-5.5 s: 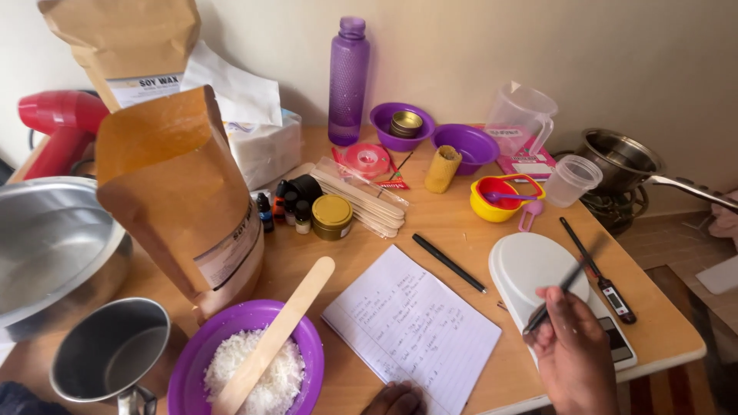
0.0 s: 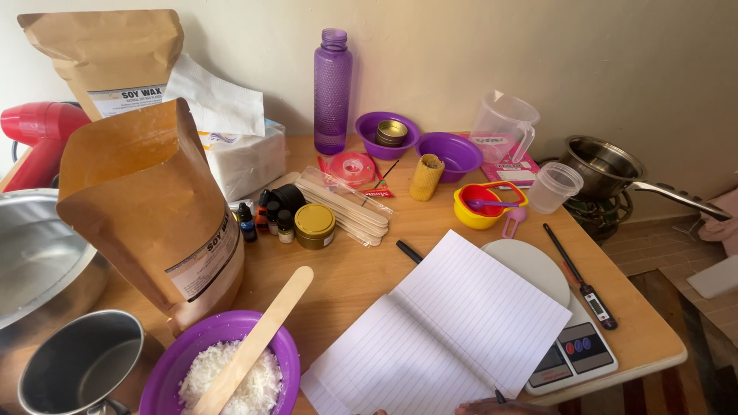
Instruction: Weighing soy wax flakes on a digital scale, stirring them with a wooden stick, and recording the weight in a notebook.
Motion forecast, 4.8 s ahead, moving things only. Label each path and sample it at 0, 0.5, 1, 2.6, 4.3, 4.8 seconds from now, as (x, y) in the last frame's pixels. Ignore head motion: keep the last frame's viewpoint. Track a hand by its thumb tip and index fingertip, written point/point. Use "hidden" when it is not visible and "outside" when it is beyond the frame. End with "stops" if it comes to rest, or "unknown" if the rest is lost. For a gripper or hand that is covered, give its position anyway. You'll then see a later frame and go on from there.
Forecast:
lined paper notebook: hidden hidden (438, 333) (424, 337) (398, 326) (402, 327)
black pen with white lettering: hidden hidden (495, 386) (486, 373) (480, 356) (471, 362)

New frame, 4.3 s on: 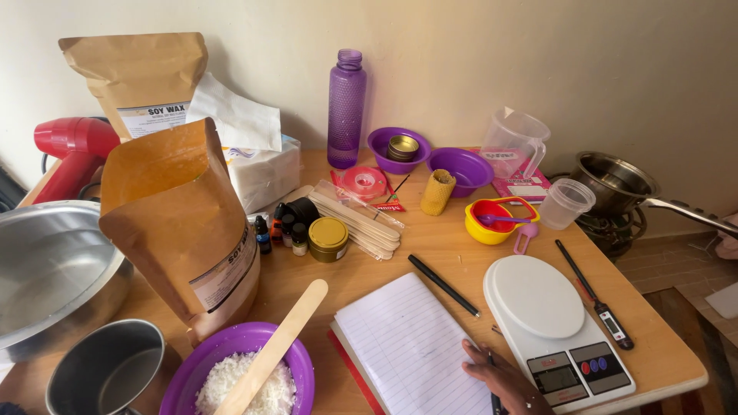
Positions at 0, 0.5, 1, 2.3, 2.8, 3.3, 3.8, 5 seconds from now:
lined paper notebook: (409, 352) (412, 352) (406, 359) (411, 371) stops
black pen with white lettering: (494, 386) (483, 390) (471, 370) (437, 413) outside (438, 409) (446, 407) (448, 293)
right hand: (484, 414)/(464, 365) (466, 407)/(451, 377) (442, 355)/(434, 327) (415, 391)/(407, 361) (416, 392)/(408, 361) (416, 391)/(412, 361) (437, 379)/(436, 344) (403, 300)/(391, 324)

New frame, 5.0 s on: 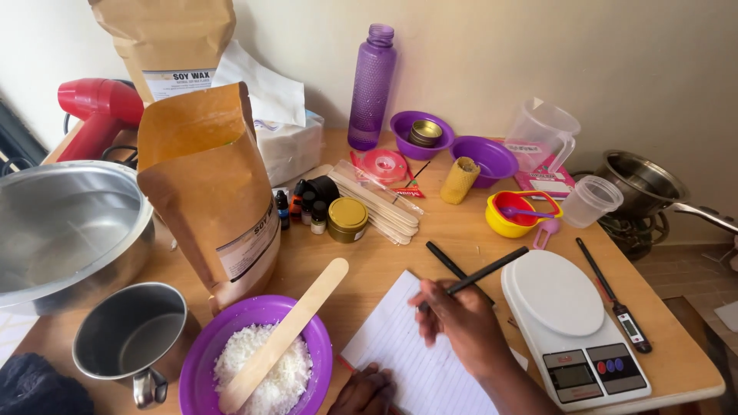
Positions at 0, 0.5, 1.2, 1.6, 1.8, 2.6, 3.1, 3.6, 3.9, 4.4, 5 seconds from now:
black pen with white lettering: (474, 278) (429, 307) (422, 319) (422, 324) (424, 319) (422, 324) (429, 316) (429, 314) (428, 314) (428, 313) (436, 302)
left hand: (389, 394)/(396, 385) (389, 385)/(389, 375) (376, 375)/(381, 367) stops
right hand: (427, 281)/(413, 304) (377, 330)/(384, 323) (380, 343)/(389, 338) (380, 348)/(389, 340) (382, 341)/(389, 337) (382, 343)/(393, 339) (386, 336)/(395, 331) (386, 332)/(396, 329) (386, 335)/(398, 331) (387, 329)/(398, 328) (394, 322)/(400, 320)

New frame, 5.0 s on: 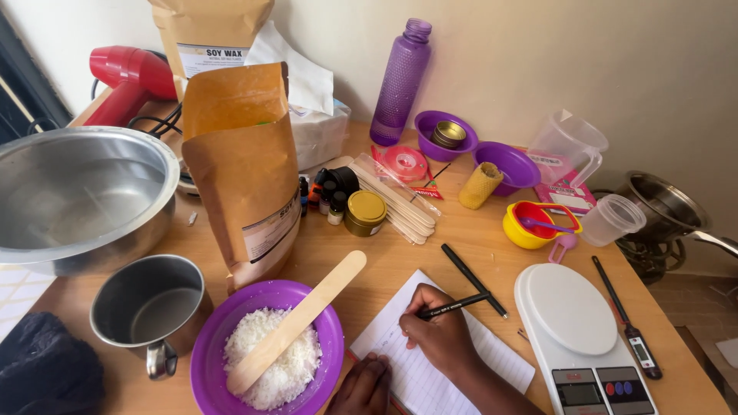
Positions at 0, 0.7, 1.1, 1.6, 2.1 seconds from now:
left hand: (381, 377)/(389, 366) (410, 405)/(388, 367) (406, 398)/(387, 367) (393, 391)/(387, 367) (406, 399)/(389, 367)

